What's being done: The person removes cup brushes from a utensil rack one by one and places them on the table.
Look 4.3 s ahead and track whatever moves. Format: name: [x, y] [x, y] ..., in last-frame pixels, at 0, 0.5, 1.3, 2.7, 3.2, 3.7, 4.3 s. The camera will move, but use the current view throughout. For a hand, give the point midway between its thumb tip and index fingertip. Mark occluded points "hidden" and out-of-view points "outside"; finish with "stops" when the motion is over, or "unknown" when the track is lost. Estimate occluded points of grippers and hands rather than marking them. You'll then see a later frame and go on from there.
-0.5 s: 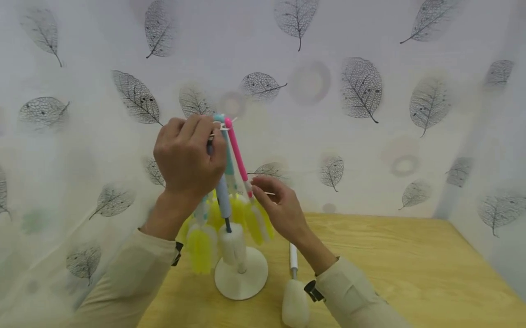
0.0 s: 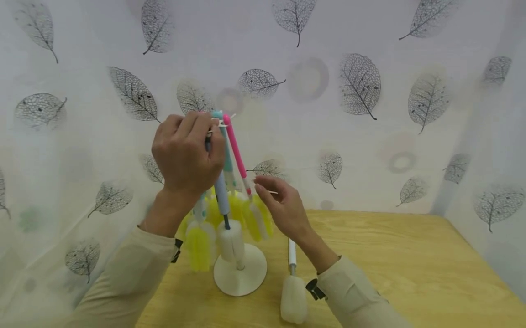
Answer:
yellow sponge brush with pink handle: [245, 179] [245, 179] [244, 176] [254, 174] [287, 182] [318, 212] [319, 255]
left hand: [211, 124] [212, 123] [212, 122] [223, 125] [217, 124] [218, 127] [215, 131]
right hand: [256, 185] [257, 182] [242, 170] [250, 167] [282, 173] [314, 195] [316, 233]

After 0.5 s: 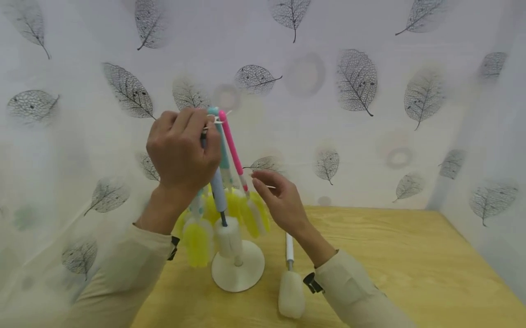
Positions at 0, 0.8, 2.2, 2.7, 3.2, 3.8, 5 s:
yellow sponge brush with pink handle: [242, 176] [241, 173] [250, 172] [283, 179] [314, 209] [316, 251] [310, 260]
left hand: [207, 120] [207, 119] [218, 122] [212, 121] [213, 124] [210, 128] [210, 127]
right hand: [253, 179] [238, 167] [246, 164] [279, 170] [311, 192] [313, 229] [311, 240]

